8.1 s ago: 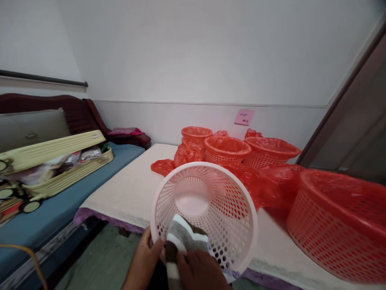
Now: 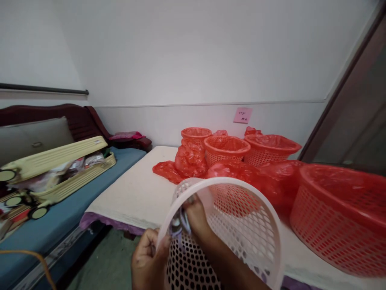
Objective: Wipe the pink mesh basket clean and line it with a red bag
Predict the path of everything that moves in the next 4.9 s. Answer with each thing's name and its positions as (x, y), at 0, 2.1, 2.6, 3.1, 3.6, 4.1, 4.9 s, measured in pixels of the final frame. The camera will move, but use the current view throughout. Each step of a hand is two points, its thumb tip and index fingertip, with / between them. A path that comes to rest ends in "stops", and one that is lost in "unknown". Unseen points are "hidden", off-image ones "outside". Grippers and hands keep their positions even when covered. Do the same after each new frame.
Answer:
pink mesh basket: (218, 234) hidden hidden hidden (178, 205) (168, 204) (169, 196)
brown, gray and white striped cloth: hidden (189, 229) (176, 244) (204, 221) (172, 231) (181, 215) (202, 177)

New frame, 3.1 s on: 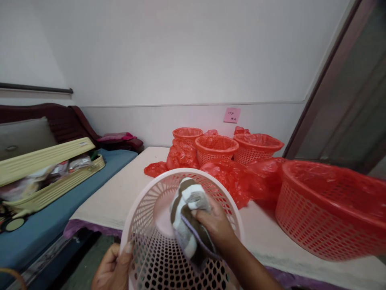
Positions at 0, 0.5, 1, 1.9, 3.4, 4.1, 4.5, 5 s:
pink mesh basket: hidden (167, 206) (157, 206) (159, 197) (153, 185) (150, 188) (152, 186) (153, 184)
brown, gray and white striped cloth: (192, 222) (160, 234) (169, 217) (192, 177) (159, 201) (172, 195) (172, 202) (179, 199)
right hand: (191, 210)/(188, 199) (172, 250)/(172, 255) (187, 233)/(180, 215) (205, 188)/(207, 179) (161, 227)/(154, 202) (168, 209)/(168, 192) (161, 220)/(168, 198) (170, 205)/(173, 194)

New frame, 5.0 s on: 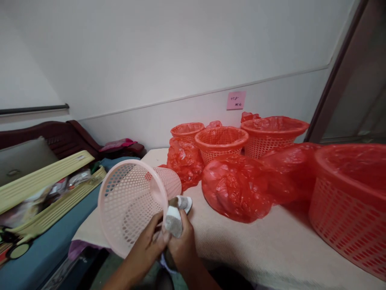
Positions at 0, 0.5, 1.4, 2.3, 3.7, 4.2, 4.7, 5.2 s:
pink mesh basket: (140, 203) (132, 215) (130, 220) (134, 211) hidden (127, 221) (136, 211) (140, 206)
brown, gray and white striped cloth: (176, 217) (174, 209) (169, 210) (161, 234) (148, 234) (163, 225) (160, 241) (183, 224)
left hand: (166, 234)/(169, 213) (138, 265)/(149, 242) (131, 217)/(131, 209) (153, 205)/(156, 204) unknown
right hand: (164, 228)/(168, 211) (169, 231)/(168, 207) (167, 240)/(161, 213) (150, 256)/(152, 233) (140, 275)/(135, 245) (160, 245)/(157, 223) (148, 266)/(155, 235) (175, 224)/(179, 204)

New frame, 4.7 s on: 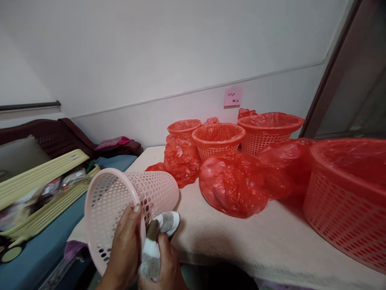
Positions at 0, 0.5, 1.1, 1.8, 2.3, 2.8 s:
pink mesh basket: (130, 211) (136, 205) (141, 204) (137, 215) (121, 214) (123, 216)
brown, gray and white striped cloth: (157, 240) (180, 222) (193, 188) (188, 199) (147, 245) (158, 231)
left hand: (141, 204)/(147, 202) (160, 263)/(160, 231) (126, 231)/(128, 224) (115, 213)/(121, 207) (118, 205)/(123, 202) (137, 215)/(140, 211)
right hand: (144, 266)/(151, 235) (172, 223)/(176, 202) (186, 207)/(187, 189) (182, 211)/(184, 194) (135, 286)/(140, 247) (150, 259)/(150, 243)

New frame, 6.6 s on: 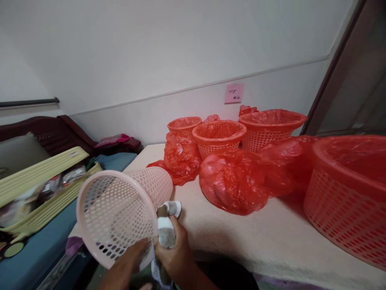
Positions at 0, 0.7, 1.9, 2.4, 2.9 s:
pink mesh basket: (124, 211) (129, 207) (127, 200) (124, 208) (122, 202)
brown, gray and white striped cloth: (166, 226) (157, 222) (174, 213) (190, 211) (159, 240)
left hand: (142, 278)/(145, 244) (135, 255)/(144, 236) (110, 220)/(111, 210) (102, 231)/(95, 217) (117, 222)/(116, 215)
right hand: (157, 239)/(158, 223) (152, 253)/(151, 220) (170, 217)/(177, 199) (189, 200)/(194, 190) (162, 228)/(165, 209)

